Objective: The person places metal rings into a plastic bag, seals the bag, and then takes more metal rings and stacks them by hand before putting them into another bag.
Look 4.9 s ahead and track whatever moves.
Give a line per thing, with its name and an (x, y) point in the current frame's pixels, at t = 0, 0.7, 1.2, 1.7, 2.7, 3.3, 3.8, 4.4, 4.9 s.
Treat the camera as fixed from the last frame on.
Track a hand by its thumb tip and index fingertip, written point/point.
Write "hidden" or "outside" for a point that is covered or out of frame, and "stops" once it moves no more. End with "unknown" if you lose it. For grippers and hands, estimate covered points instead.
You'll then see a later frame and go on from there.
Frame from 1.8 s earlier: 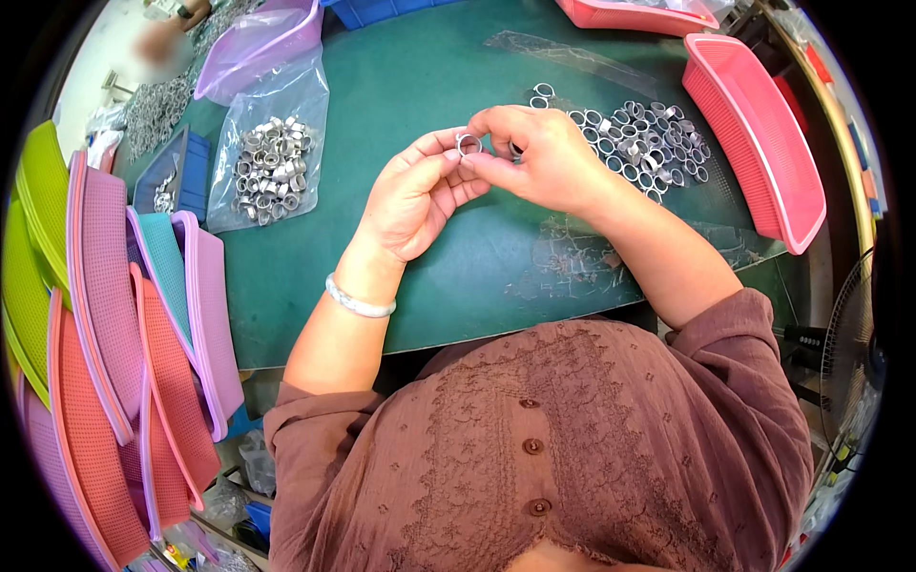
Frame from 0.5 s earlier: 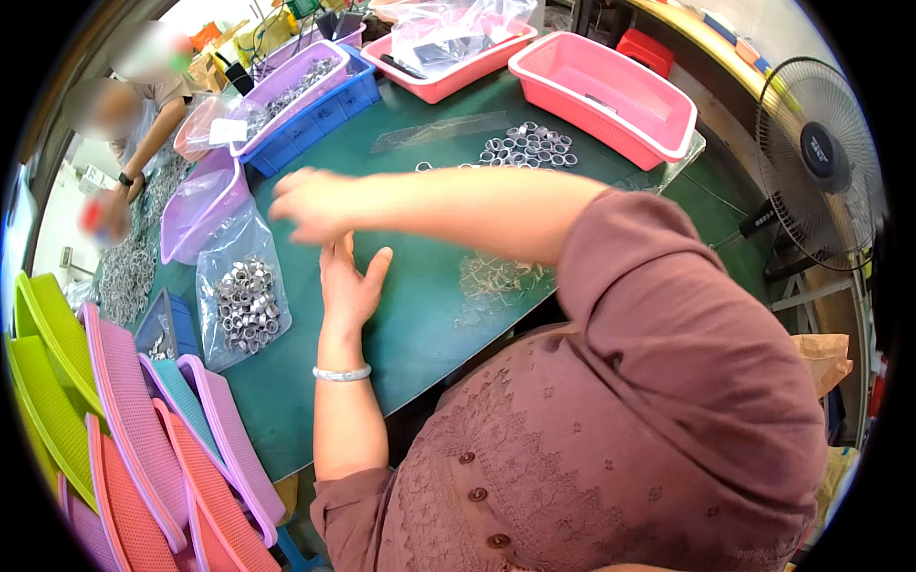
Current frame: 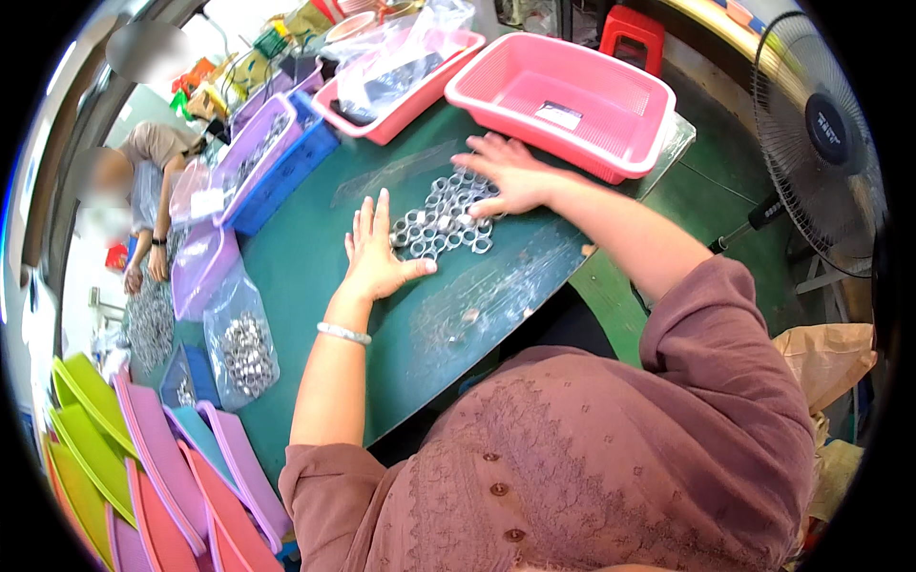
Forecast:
pile of metal rings: (447, 217) (450, 222) (444, 219) (447, 224) (437, 230) (433, 237) (431, 239) (455, 226) (455, 226)
right hand: (474, 219)/(457, 159) (467, 255)/(445, 209) (471, 253)/(448, 211) (472, 256)/(433, 201) (471, 254)/(443, 209) (464, 254)/(441, 221) (464, 254)/(440, 219) (472, 71)/(466, 61) (454, 42)/(455, 36)

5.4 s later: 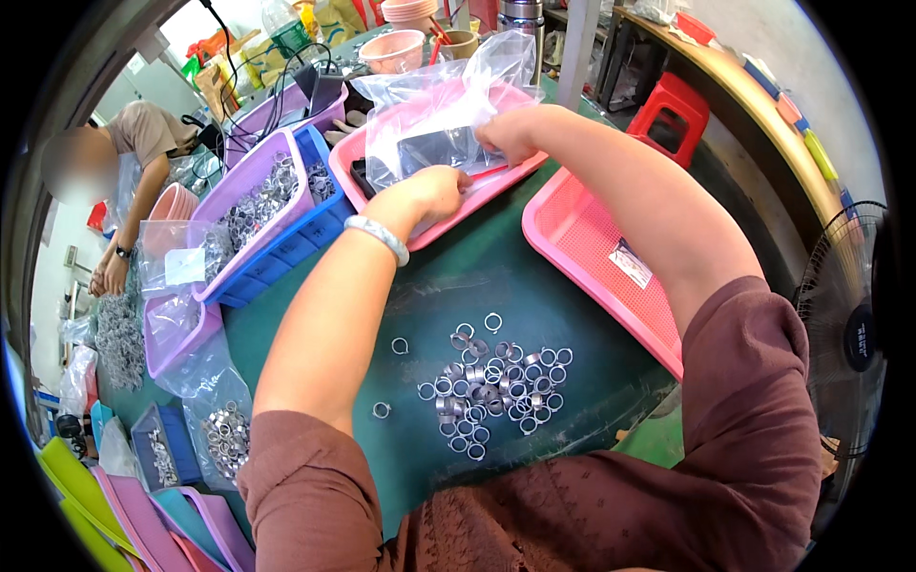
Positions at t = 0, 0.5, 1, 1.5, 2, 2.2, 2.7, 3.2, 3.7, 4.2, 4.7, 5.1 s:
small clear plastic bag: hidden hidden hidden hidden hidden hidden hidden (474, 176) (477, 181) (487, 156) (444, 90) (427, 299)
red pen: (487, 172) (479, 169) (465, 168) (452, 1) (426, 38) (418, 42) (418, 41) (418, 41) (418, 41) (418, 41) hidden hidden
left hand: (447, 201)/(468, 187) (458, 203)/(463, 193) (444, 189)/(444, 178) (449, 150)/(446, 166) (464, 159)/(457, 179) (460, 160)/(454, 179) (458, 186)/(448, 168) (434, 173)/(427, 169) (447, 187)/(459, 174) (455, 188)/(452, 170) (367, 134)/(391, 100) (294, 203)/(313, 199)
right hand: (518, 164)/(493, 150) (514, 176)/(504, 166) (495, 156)/(491, 159) (492, 22)/(479, 11) (443, 22)/(434, 6) (432, 29)/(421, 4) (454, 62)/(439, 51) (526, 154)/(514, 150) (499, 174)/(486, 175) (520, 116)/(514, 116) (516, 89)/(507, 88) (527, 271)/(420, 147)

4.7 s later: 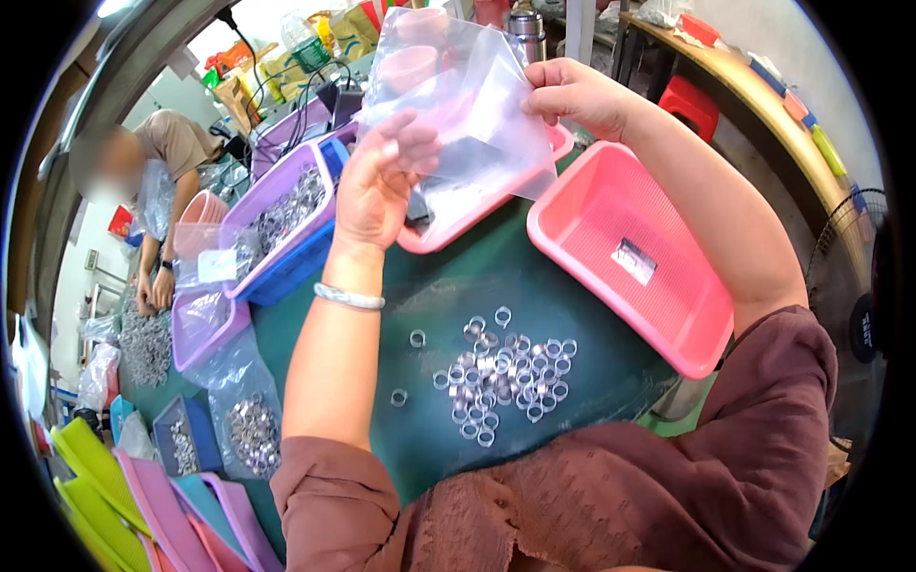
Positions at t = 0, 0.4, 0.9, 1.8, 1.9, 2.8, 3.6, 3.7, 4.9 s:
pile of metal rings: (504, 376) (504, 376) (504, 376) (504, 376) (504, 376) (503, 394) (486, 491) stops
small clear plastic bag: (458, 107) (443, 286) (367, 462) (391, 466) (393, 471) (384, 459) (373, 474) stops
left hand: (392, 146)/(412, 116) (332, 204)/(347, 201) (282, 421)/(242, 398) (367, 499)/(383, 495) (371, 500)/(382, 498) (396, 460)/(401, 449) (390, 466)/(398, 458) (390, 467)/(398, 458) (400, 487)/(390, 474)
right hand: (522, 104)/(514, 103) (519, 257)/(435, 159) (402, 430)/(407, 431) (405, 454)/(424, 433) (419, 445)/(412, 410) (462, 383)/(450, 365) (378, 437)/(370, 420) (380, 436)/(373, 420) (445, 412)/(445, 401)

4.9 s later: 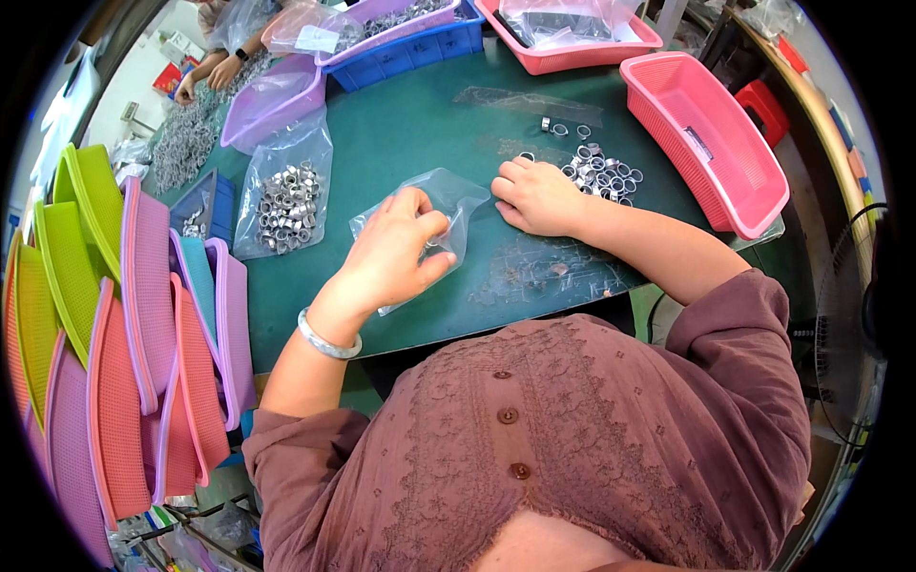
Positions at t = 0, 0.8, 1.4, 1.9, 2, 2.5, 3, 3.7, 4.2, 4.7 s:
pile of metal rings: (598, 174) (598, 174) (598, 174) (576, 175) (575, 171) (570, 174) (570, 172) (587, 164) stops
small clear plastic bag: (425, 229) (422, 215) (416, 220) (443, 206) (441, 206) (443, 209) (442, 207) (447, 208) (425, 218) (406, 224)
left hand: (445, 254)/(439, 235) (473, 255)/(461, 235) (453, 251)/(446, 239) (481, 246)/(476, 236) (476, 245)/(469, 237) (478, 240)/(468, 224) (482, 242)/(470, 219) (479, 246)/(491, 222) (468, 232)/(475, 219) (462, 223)/(475, 210)
right hand: (503, 208)/(507, 195) (484, 171)/(494, 163) (534, 176)/(530, 126) (566, 210)/(557, 173) (566, 198)/(557, 169) (568, 174)/(567, 159) (558, 206)/(568, 173) (564, 164)/(564, 151) (469, 202)/(468, 200) (421, 179)/(421, 194)

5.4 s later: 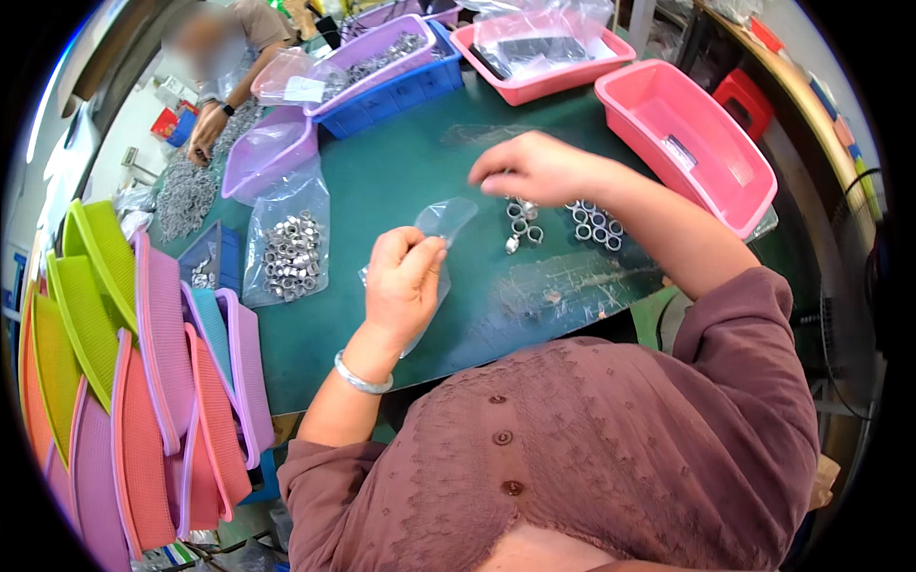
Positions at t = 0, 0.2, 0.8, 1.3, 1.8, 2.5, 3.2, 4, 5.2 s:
pile of metal rings: (570, 222) (570, 222) (525, 198) (512, 202) (512, 200) (494, 209) (506, 207) (506, 207) (521, 217)
small clear plastic bag: (426, 257) (432, 251) (428, 245) (427, 251) (399, 228) (388, 264) (373, 225) (413, 245) (400, 248)
left hand: (440, 252)/(440, 243) (446, 255)/(447, 248) (456, 260)/(457, 250) (460, 282)/(471, 268) (377, 206)/(375, 209) (348, 264)/(345, 260) (337, 222)/(337, 219) (384, 252)/(397, 239) (368, 224)/(369, 220)
right hand: (493, 193)/(479, 178) (575, 221)/(564, 167) (527, 227)/(515, 174) (530, 228)/(524, 192) (531, 227)/(527, 199) (543, 201)/(528, 180) (545, 197)/(529, 186) (419, 237)/(403, 233) (486, 263)/(469, 211)

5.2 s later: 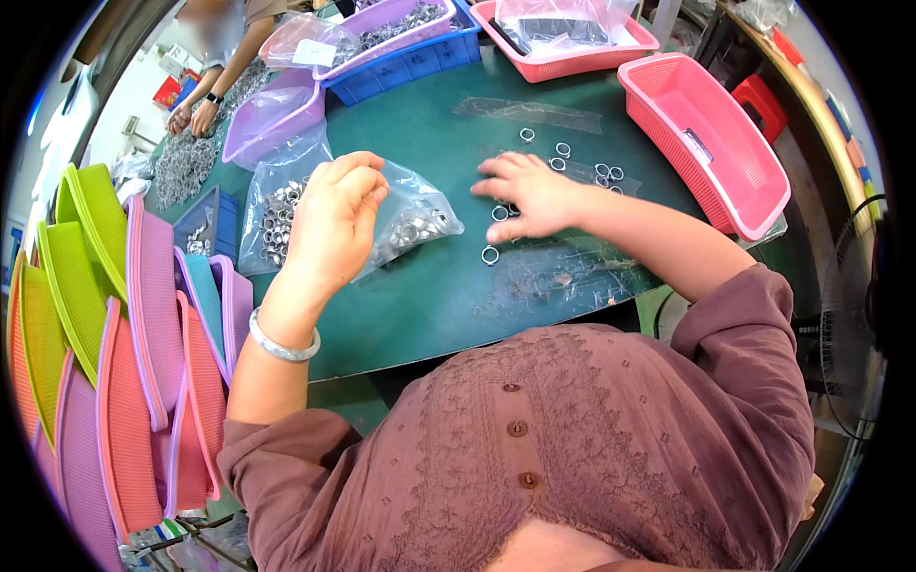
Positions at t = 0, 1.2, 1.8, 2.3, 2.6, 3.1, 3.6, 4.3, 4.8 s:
pile of metal rings: (537, 193) (535, 207) (535, 207) (535, 207) (535, 207) (546, 194) (512, 215) (511, 189) (502, 191)
small clear plastic bag: (408, 217) (390, 224) (419, 201) (415, 210) (410, 204) (415, 209) stops
left hand: (376, 190)/(377, 186) (375, 201)/(382, 194) (428, 250)/(470, 213) (403, 245)/(439, 203) (399, 241)/(425, 204) (402, 228)/(420, 198) (394, 239)/(420, 206) (402, 241)/(426, 208) (411, 231)/(429, 202)
right hand: (494, 239)/(478, 185) (487, 225)/(491, 211) (440, 114)/(448, 121) (357, 164)/(367, 169) (494, 113)/(491, 106) (561, 215)/(555, 149) (506, 253)/(489, 205) (490, 211)/(482, 192) (484, 202)/(489, 186)

